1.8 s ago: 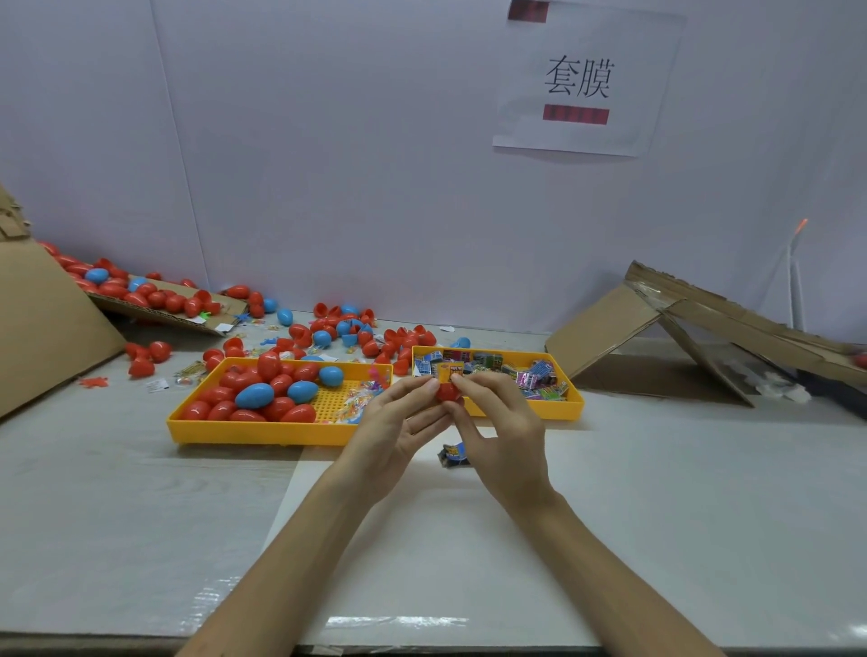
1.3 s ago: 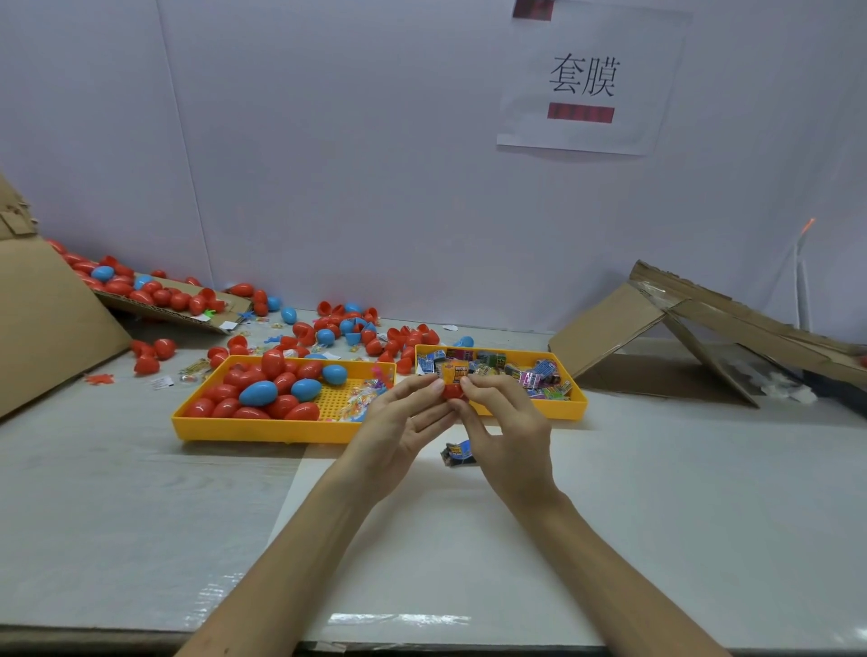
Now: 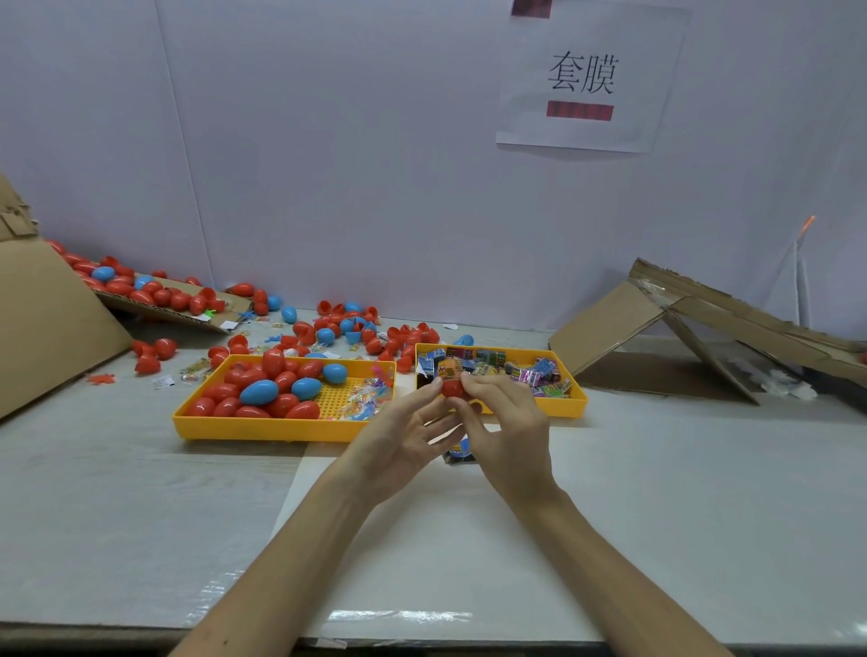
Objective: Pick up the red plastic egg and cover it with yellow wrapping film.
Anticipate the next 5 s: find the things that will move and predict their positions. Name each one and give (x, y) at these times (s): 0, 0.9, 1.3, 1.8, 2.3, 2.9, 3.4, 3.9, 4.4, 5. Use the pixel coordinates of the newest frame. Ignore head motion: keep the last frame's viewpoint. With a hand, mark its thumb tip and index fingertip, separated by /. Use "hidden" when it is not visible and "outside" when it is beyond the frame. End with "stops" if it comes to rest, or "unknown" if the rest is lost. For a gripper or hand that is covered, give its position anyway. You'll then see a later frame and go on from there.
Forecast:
yellow wrapping film: (450, 370) (447, 386) (445, 391) (441, 385) (444, 379) (442, 379) (439, 386) (445, 385) (458, 391) (460, 394)
left hand: (448, 380)/(469, 380) (456, 394)/(456, 364) (439, 382)/(436, 375) (431, 375)/(430, 375) (434, 372)/(431, 373) (429, 374)/(438, 377) (431, 372)/(430, 372) (436, 381)/(440, 363) (449, 391)/(440, 363) (448, 400)/(448, 373)

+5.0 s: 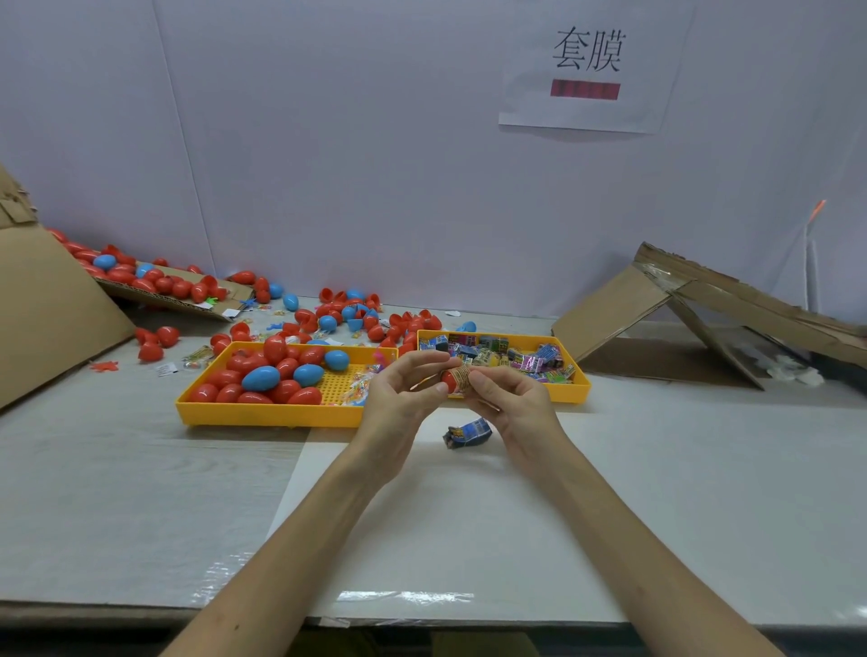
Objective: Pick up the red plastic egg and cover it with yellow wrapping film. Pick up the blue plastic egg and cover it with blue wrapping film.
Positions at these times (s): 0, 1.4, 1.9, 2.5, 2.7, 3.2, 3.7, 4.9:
blue plastic egg: (309, 374) (309, 374) (309, 374) (311, 373) (312, 373) (459, 396) (469, 468) (465, 466)
left hand: (450, 385)/(449, 358) (408, 365)/(424, 356) (403, 376)/(426, 370) (331, 355)/(339, 328) (315, 370)/(308, 357) (456, 410)/(468, 374) (466, 475)/(478, 457) (464, 471)/(473, 447)
right hand: (472, 376)/(465, 372) (596, 303)/(585, 298) (451, 420)/(447, 415) (464, 421)/(490, 426) (465, 418)/(482, 424) (470, 414)/(476, 421) (467, 412)/(473, 421) (472, 406)/(481, 411)

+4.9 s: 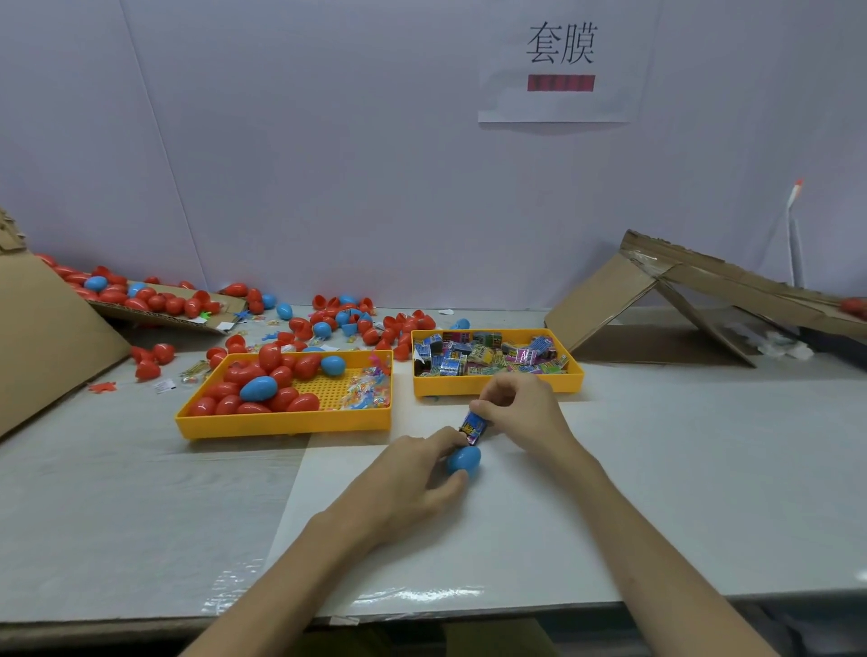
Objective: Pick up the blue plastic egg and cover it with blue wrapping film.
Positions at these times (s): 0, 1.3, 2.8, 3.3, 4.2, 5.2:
blue plastic egg: (463, 461) (425, 370) (417, 385) (417, 387) (419, 387) (407, 371)
blue wrapping film: (473, 427) (485, 386) (460, 390) (457, 393) (457, 397) (454, 369)
left hand: (463, 466)/(471, 442) (418, 369)/(437, 354) (456, 392)/(444, 382) (452, 388)/(440, 378) (446, 394)/(440, 379) (424, 360)/(422, 354)
right hand: (469, 402)/(478, 406) (481, 376)/(482, 374) (460, 395)/(464, 388) (461, 391)/(462, 387) (464, 391)/(456, 389) (467, 382)/(456, 369)

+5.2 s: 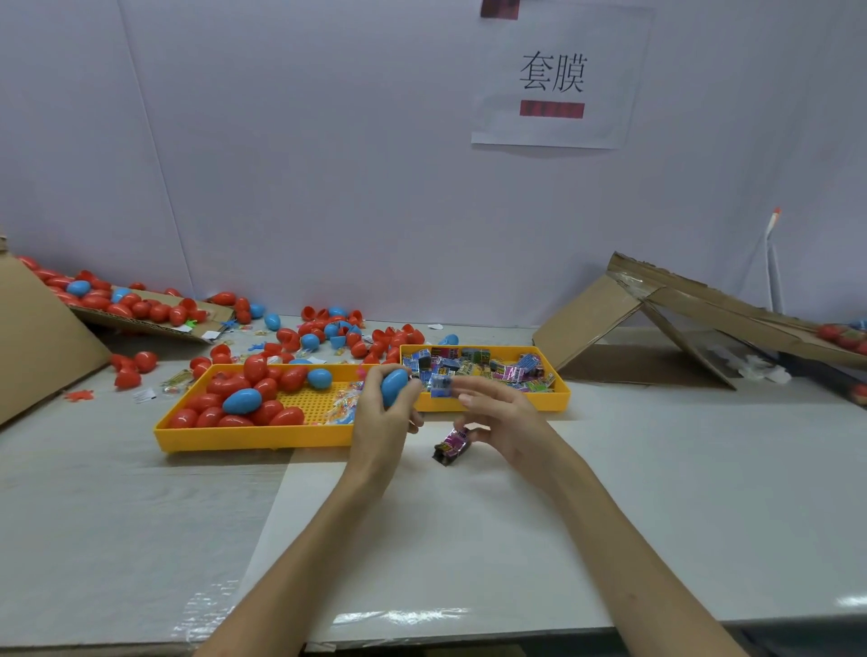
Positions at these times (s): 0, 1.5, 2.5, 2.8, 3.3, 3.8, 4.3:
blue plastic egg: (394, 387) (440, 395) (440, 400) (440, 401) (436, 401) (437, 405) (431, 390)
blue wrapping film: (442, 386) (455, 395) (455, 398) (454, 398) (449, 399) (449, 402) (440, 385)
left hand: (411, 376)/(410, 370) (440, 394)/(445, 372) (444, 398)/(449, 378) (445, 399)/(450, 378) (441, 396)/(446, 378) (451, 404)/(450, 383) (439, 391)/(433, 379)

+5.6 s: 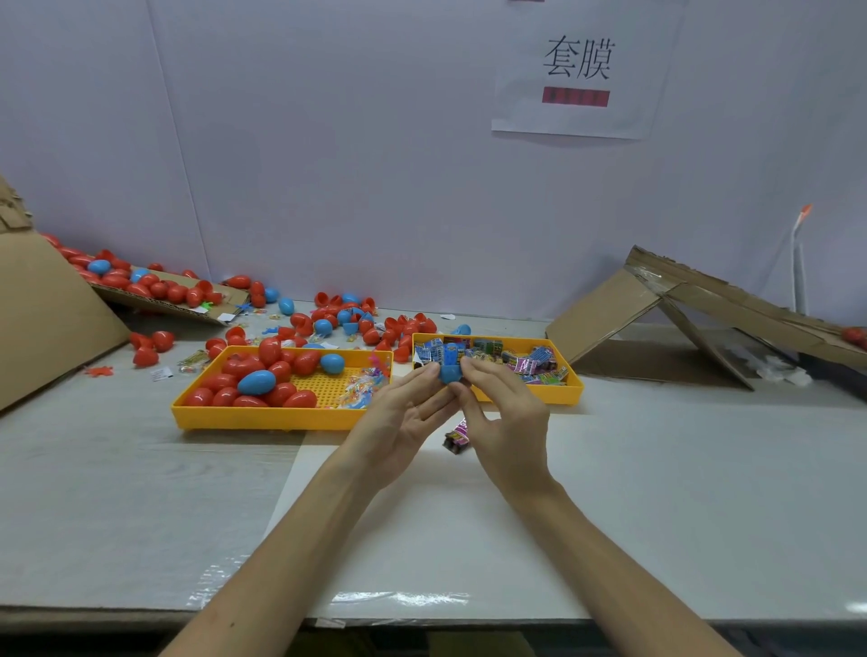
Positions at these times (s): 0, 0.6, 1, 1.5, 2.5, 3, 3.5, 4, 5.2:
left hand: (440, 365)/(458, 359) (443, 360)/(471, 363) (442, 362)/(469, 364) (436, 368)/(470, 371) (449, 372)/(466, 369) (452, 368)/(471, 365) (446, 366)/(463, 369) (445, 370)/(456, 368) (454, 376)/(452, 364)

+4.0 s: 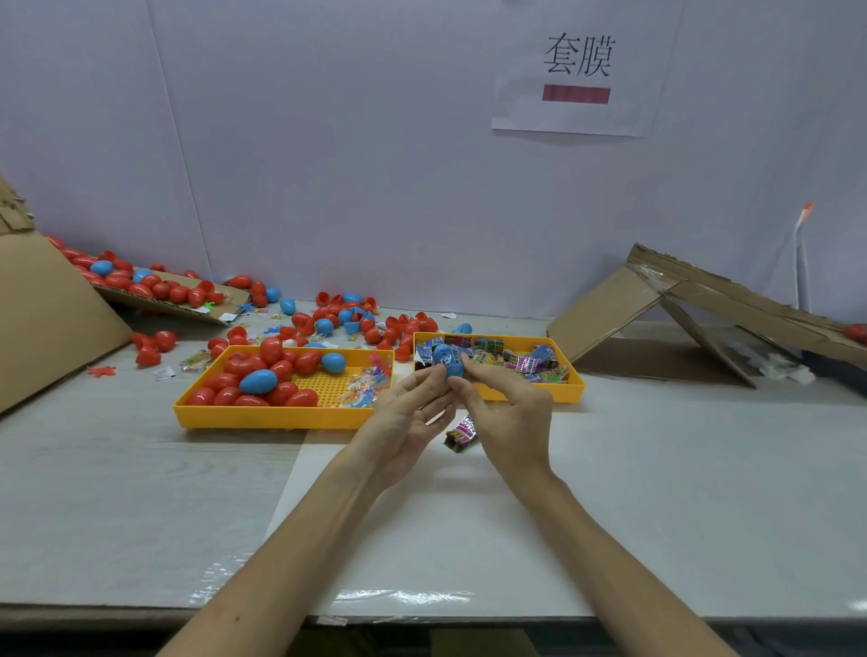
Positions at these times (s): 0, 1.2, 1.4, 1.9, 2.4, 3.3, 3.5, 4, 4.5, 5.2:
blue plastic egg: (450, 362) (448, 372) (450, 371) (453, 372) (452, 368) (455, 375) (457, 377) (458, 377) (455, 374) (456, 381)
blue wrapping film: (448, 358) (453, 372) (455, 369) (455, 371) (455, 367) (458, 375) stops
left hand: (445, 368)/(456, 366) (454, 375)/(453, 362) (458, 376)/(462, 368) (469, 382)/(461, 349) (462, 378)/(458, 346) (446, 370)/(450, 355) (451, 371)/(453, 357) (452, 376)/(456, 360) (440, 365)/(453, 364) (461, 386)/(459, 366)
right hand: (456, 378)/(465, 352) (467, 377)/(464, 367) (472, 375)/(470, 373) (473, 377)/(475, 380) (473, 374)/(470, 381) (468, 379)/(467, 380) (472, 379)/(470, 381) (470, 380)/(470, 380) (470, 379)/(469, 362) (469, 377)/(466, 366)

